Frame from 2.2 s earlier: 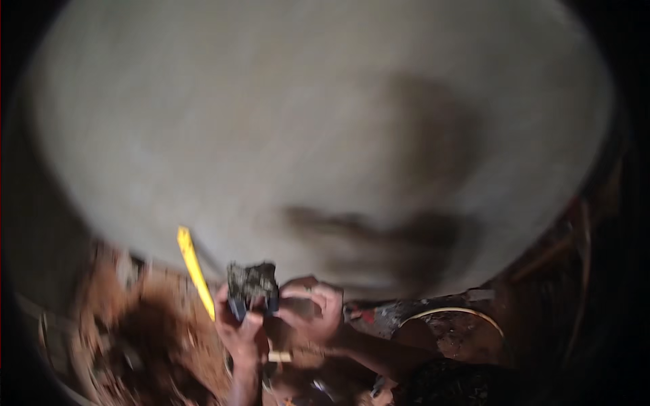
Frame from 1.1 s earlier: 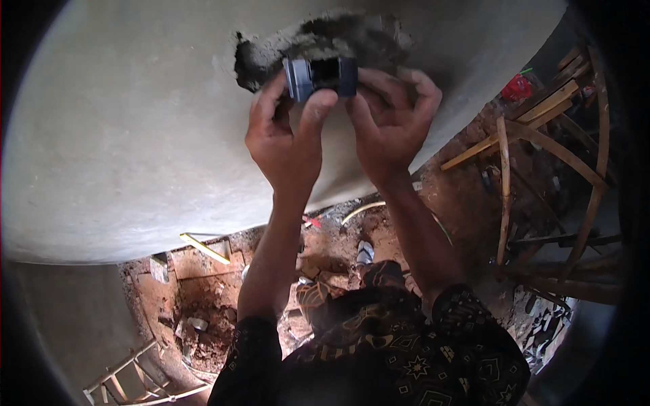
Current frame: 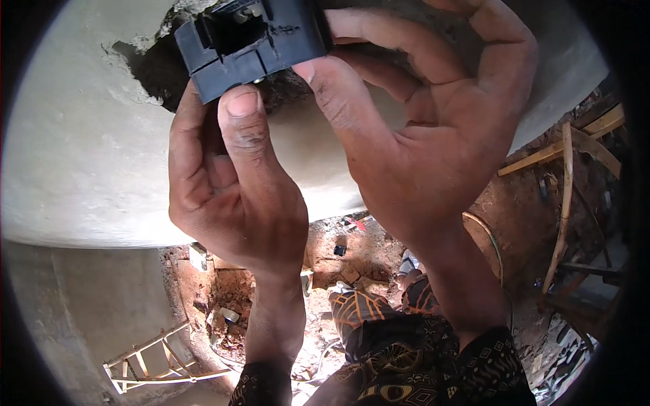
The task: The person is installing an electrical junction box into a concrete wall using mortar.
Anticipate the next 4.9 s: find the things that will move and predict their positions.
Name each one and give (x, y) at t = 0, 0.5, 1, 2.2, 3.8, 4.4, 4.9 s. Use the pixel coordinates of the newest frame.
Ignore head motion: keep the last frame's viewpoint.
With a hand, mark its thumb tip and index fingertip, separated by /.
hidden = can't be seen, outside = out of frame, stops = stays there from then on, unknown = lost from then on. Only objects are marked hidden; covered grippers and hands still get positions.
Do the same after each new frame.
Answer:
black plastic junction box: (252, 43) (271, 39) (265, 40) (264, 44) (269, 42) (277, 40) (270, 38)
left hand: (228, 89)/(228, 66) (255, 86)/(243, 72) (229, 68)/(233, 70) (248, 87)/(194, 48) (248, 78)/(201, 27) (249, 74)/(208, 28) (258, 71)/(202, 54)
right hand: (322, 71)/outside (328, 59)/outside unknown

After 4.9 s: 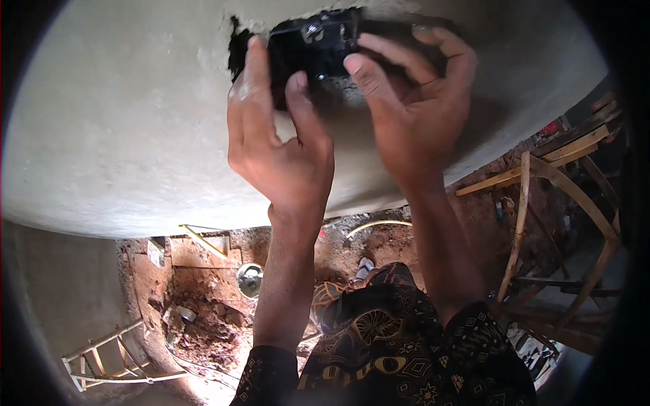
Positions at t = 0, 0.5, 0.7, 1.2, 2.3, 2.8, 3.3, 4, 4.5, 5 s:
black plastic junction box: (313, 47) (280, 51) (266, 50) (274, 128) (207, 277) (239, 351) (243, 324) (255, 327) (261, 328) (260, 323)
wooden-handled trowel: (255, 274) (255, 274) (255, 274) (255, 274) (255, 274) (255, 274) (255, 278) (254, 281) (247, 287) (244, 286)
left hand: (295, 69)/(256, 42) (333, 56)/(236, 46) (309, 55)/(230, 51) (316, 140)/(223, 125) (207, 300)/(200, 263) (241, 353)/(238, 344) (242, 332)/(244, 319) (253, 333)/(255, 326) (260, 331)/(261, 329) (261, 324)/(258, 326)
right hand: (355, 61)/(416, 31) (384, 118)/(420, 90) (382, 137)/(414, 110) (384, 164)/(404, 143) (280, 225)/(276, 221) (307, 275)/(302, 262) (283, 267)/(273, 255) (278, 269)/(283, 261) (268, 275)/(274, 270) (264, 274)/(270, 270)

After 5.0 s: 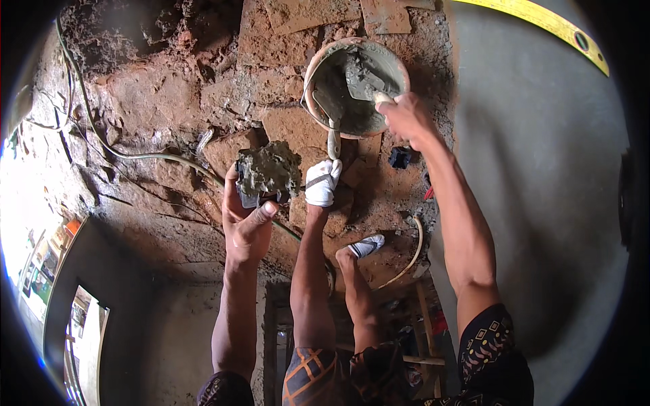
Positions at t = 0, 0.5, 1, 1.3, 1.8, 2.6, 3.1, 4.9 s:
black plastic junction box: (267, 177) (271, 171) (277, 132) (315, 119) (489, 205) (570, 340) (524, 357) hidden
wooden-handled trowel: (373, 90) (363, 85) (381, 108) (436, 142) (548, 302) hidden hidden (412, 197)
left hand: (275, 203)/(248, 156) (286, 200)/(248, 152) (295, 153)/(252, 114) (331, 146)/(292, 95) (492, 238)/(468, 143) unknown
right hand: (380, 104)/(386, 114) (367, 101)/(381, 108) (385, 136)/(391, 127) (421, 192)/(436, 166) (489, 284)/(524, 267) (521, 380)/(554, 375) (498, 392)/(530, 388) outside

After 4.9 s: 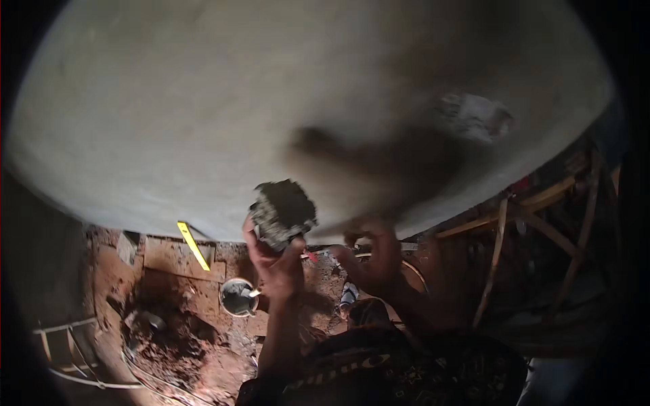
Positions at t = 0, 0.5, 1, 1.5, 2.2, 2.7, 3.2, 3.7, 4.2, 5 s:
black plastic junction box: (281, 218) (436, 161) (439, 118) (438, 106) (446, 109) (445, 114) (448, 111) (448, 109) (443, 101) (450, 103)
left hand: (304, 236)/(263, 204) (453, 178)/(416, 145) (454, 136)/(424, 118) (454, 121)/(425, 94) (449, 122)/(433, 92) (436, 109)/(429, 97) (444, 107)/(437, 93) (438, 102)/(433, 88) (436, 98)/(428, 85) (432, 118)/(443, 91)
right hand: (334, 249)/(351, 226) (456, 212)/(489, 196) (477, 202)/(499, 183) (475, 179)/(491, 162) (464, 117)/(483, 109) (469, 117)/(492, 108) (464, 111)/(490, 113) (471, 106)/(492, 111) (463, 105)/(485, 107) (462, 117)/(492, 118)

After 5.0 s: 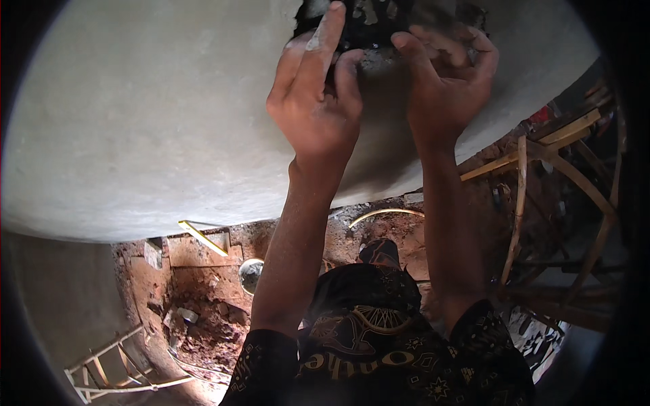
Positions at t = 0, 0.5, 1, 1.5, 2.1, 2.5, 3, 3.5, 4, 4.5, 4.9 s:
black plastic junction box: (370, 22) (363, 17) (352, 26) (352, 18) (353, 13) (359, 16) (354, 13) (354, 17) (351, 26) stops
left hand: (348, 54)/(337, 9) (332, 46)/(329, 1) (319, 55)/(308, 14) (315, 39)/(301, 3) (315, 38)/(299, 6) (320, 41)/(308, 11) (320, 36)/(310, 8) (321, 39)/(311, 7) (322, 59)/(309, 21) (328, 49)/(314, 15) (327, 46)/(313, 13)
right hand: (404, 35)/(457, 25) (398, 29)/(447, 22) (380, 31)/(428, 24) (392, 13)/(440, 15) (383, 18)/(434, 17) (388, 27)/(436, 19) (386, 27)/(433, 19) (381, 24)/(428, 14) (381, 38)/(427, 29) (377, 34)/(422, 21) (376, 33)/(426, 18)

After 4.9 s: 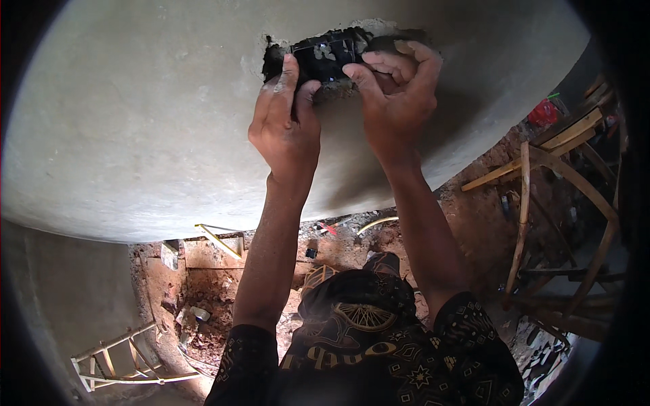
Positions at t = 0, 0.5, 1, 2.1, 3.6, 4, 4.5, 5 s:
left hand: (312, 78)/(295, 53) (302, 74)/(295, 52) (304, 66)/(300, 60) (203, 189)/(262, 123) (320, 239)/(291, 205) (326, 244)/(321, 226) (351, 222)/(331, 192) (381, 199)/(357, 161)
right hand: (354, 62)/(399, 42) (359, 63)/(402, 44) (360, 57)/(411, 40) (346, 160)/(374, 96) (395, 128)/(392, 67) (403, 139)/(404, 91) (401, 125)/(406, 67) (424, 113)/(407, 66)

